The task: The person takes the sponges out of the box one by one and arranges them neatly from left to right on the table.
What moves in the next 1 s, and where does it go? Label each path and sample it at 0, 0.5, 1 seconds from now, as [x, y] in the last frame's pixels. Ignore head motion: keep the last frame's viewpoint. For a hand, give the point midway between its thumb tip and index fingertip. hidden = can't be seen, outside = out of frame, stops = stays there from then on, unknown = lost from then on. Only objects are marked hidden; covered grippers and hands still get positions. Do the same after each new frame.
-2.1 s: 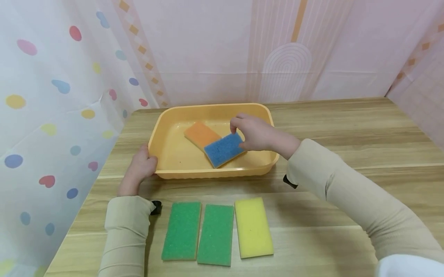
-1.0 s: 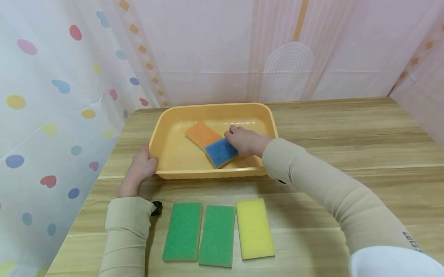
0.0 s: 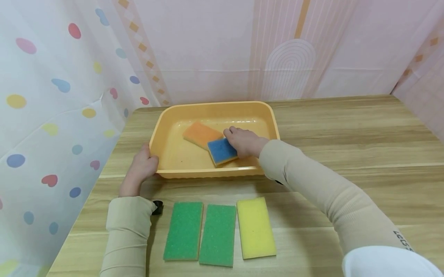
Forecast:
blue sponge: [228, 148] [230, 142] [237, 134]
right hand: [222, 146] [223, 144] [232, 138]

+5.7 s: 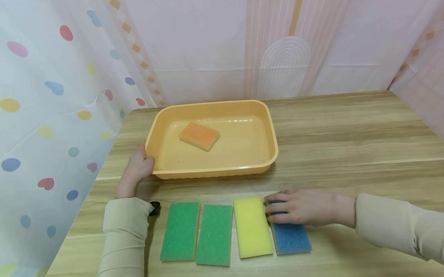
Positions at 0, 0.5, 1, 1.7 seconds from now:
right hand: [272, 217] [269, 215] [248, 188] [219, 143]

